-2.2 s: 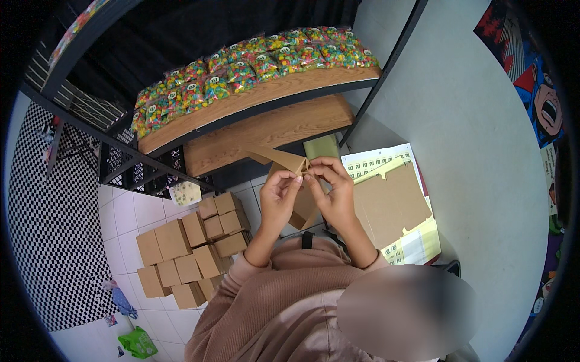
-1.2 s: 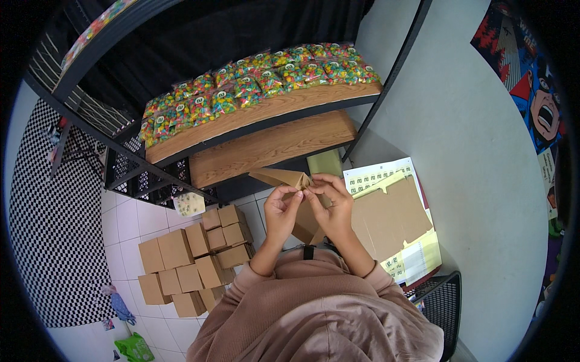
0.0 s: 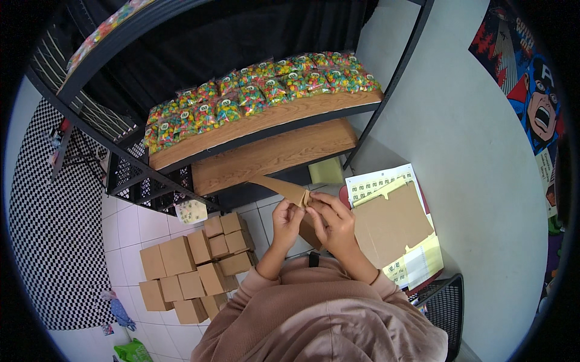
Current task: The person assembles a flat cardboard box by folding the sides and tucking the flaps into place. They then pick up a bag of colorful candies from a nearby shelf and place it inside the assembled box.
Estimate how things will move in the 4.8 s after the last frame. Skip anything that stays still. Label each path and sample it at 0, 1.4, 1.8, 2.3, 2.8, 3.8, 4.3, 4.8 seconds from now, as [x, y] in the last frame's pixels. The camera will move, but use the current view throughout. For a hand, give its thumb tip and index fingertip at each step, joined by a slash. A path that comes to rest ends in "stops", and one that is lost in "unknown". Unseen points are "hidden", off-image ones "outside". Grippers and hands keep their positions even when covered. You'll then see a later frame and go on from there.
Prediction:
brown folding cardboard box: [297, 201] [309, 218] [304, 220] [297, 212] [296, 214] [302, 216] [305, 216] [320, 218]
left hand: [302, 206]/[302, 196] [301, 204]/[304, 214] [301, 206]/[307, 212] [306, 211]/[306, 204] [304, 212]/[303, 204] [293, 208]/[296, 216] [318, 251]/[323, 248] [311, 215]/[310, 181]
right hand: [311, 209]/[314, 204] [321, 215]/[325, 211] [319, 211]/[322, 206] [313, 211]/[318, 204] [311, 215]/[314, 208] [315, 212]/[316, 204] [321, 206]/[319, 197] [335, 199]/[331, 191]

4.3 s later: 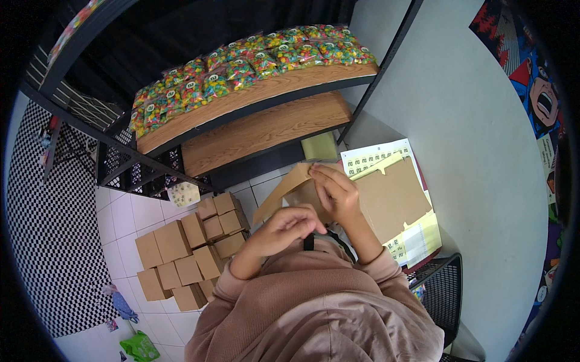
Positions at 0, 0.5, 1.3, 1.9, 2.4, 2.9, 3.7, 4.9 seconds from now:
brown folding cardboard box: [301, 192] [318, 193] [320, 214] [319, 214] [309, 214] [307, 215] [310, 210] [296, 142]
left hand: [316, 229]/[322, 225] [308, 190]/[306, 153] [291, 158]/[299, 158] [292, 157]/[300, 157] [286, 161]/[295, 160] [278, 160]/[287, 157] [280, 157]/[285, 158] [261, 162]/[281, 152]
right hand: [318, 180]/[315, 171] [333, 173]/[329, 163] [311, 168]/[309, 160] [312, 164]/[313, 158] [303, 166]/[302, 161] [293, 164]/[294, 160] [297, 161]/[293, 154] [364, 142]/[368, 144]

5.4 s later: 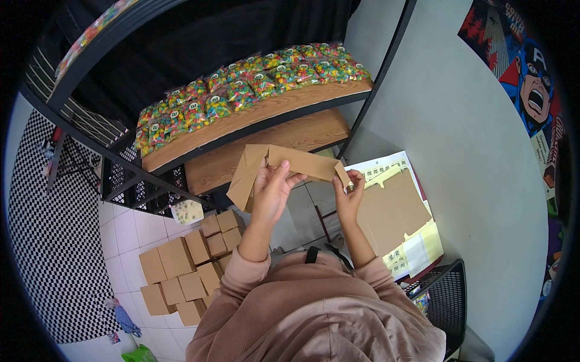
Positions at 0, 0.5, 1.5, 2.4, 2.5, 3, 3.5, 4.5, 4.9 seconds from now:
brown folding cardboard box: [281, 166] [269, 168] [266, 177] [275, 208] [275, 211] [285, 204] [283, 185] [288, 205] [321, 187]
left hand: [283, 163]/[281, 146] [289, 169]/[273, 149] [301, 185]/[282, 164] [333, 236]/[324, 224] [335, 234]/[326, 222] [324, 225]/[317, 234] [309, 221]/[313, 219] [344, 224]/[336, 225] [355, 213]/[354, 210]
right hand: [339, 179]/[353, 171] [335, 187]/[334, 179] [316, 204]/[320, 195] [335, 204]/[331, 202] [336, 205]/[331, 204] [342, 210]/[336, 213] [334, 208]/[331, 205] [353, 208]/[348, 210] [366, 204]/[361, 205]

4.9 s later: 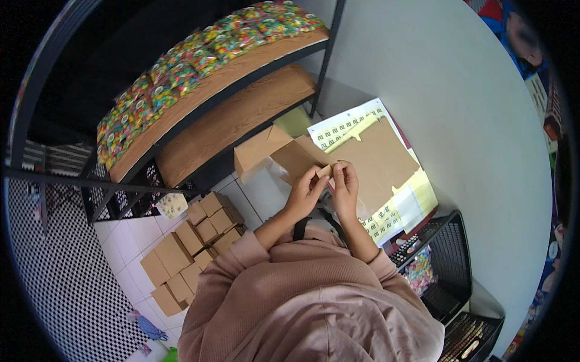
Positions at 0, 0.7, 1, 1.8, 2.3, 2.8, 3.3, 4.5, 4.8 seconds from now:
brown folding cardboard box: [283, 156] [325, 174] [325, 173] [344, 160] [347, 157] stops
left hand: [327, 177]/[326, 174] [355, 188]/[356, 192] [355, 189]/[354, 193] [368, 179]/[369, 175] [363, 177]/[363, 174] [365, 172]/[365, 168] [360, 164]/[358, 163] stops
right hand: [338, 166]/[332, 167] [363, 181]/[363, 180] [365, 179]/[364, 182] [379, 179]/[382, 176] [374, 178]/[377, 172] [368, 181]/[375, 174] [368, 180]/[372, 172] stops

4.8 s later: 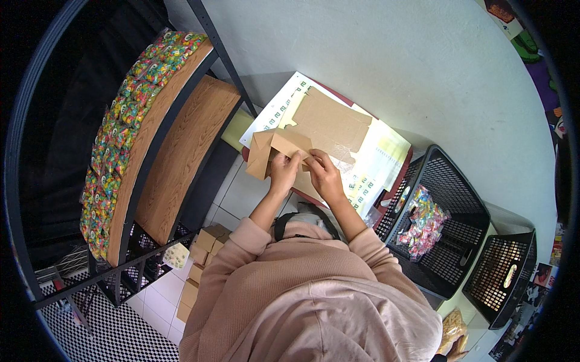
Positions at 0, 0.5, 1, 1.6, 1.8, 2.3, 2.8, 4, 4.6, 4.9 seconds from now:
brown folding cardboard box: [279, 151] [284, 154] [290, 151] [296, 156] [293, 153] stops
left hand: [300, 151]/[300, 153] [315, 169]/[311, 157] [318, 158]/[320, 163] [325, 158]/[329, 157] [322, 156]/[323, 153] stops
right hand: [312, 166]/[309, 159] [314, 154]/[314, 149] [328, 155]/[329, 153] [336, 153]/[334, 148] [334, 153]/[332, 147] [333, 151]/[332, 147] stops

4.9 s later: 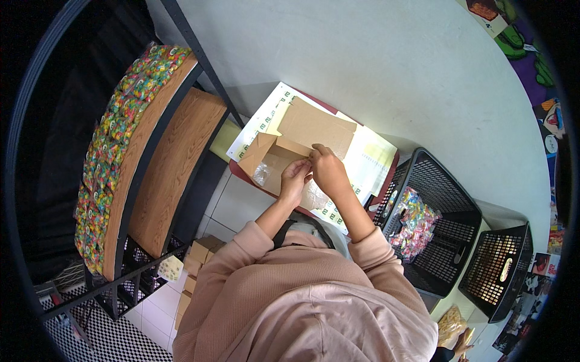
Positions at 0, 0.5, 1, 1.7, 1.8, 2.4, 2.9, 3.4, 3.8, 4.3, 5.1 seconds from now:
brown folding cardboard box: [276, 163] [276, 162] [276, 162] [278, 161] [278, 160] [276, 159] [277, 157] [271, 154] [254, 132] [220, 154] [181, 173]
left hand: [306, 163]/[308, 161] [309, 163]/[310, 160] [309, 163]/[310, 160] [311, 162]/[311, 158] [311, 163]/[310, 159] [309, 161]/[308, 157] [308, 158]/[308, 157] [300, 152]/[300, 153] [288, 160]/[288, 154] [252, 181]/[248, 173] [212, 195]/[205, 193]
right hand: [315, 160]/[314, 156] [316, 159]/[316, 154] [317, 158]/[316, 154] [320, 158]/[318, 155] [320, 158]/[317, 155] [317, 157]/[316, 154] [315, 158]/[314, 154] [309, 164]/[312, 147] [301, 162]/[303, 143] [269, 172]/[264, 163] [229, 189]/[216, 185]

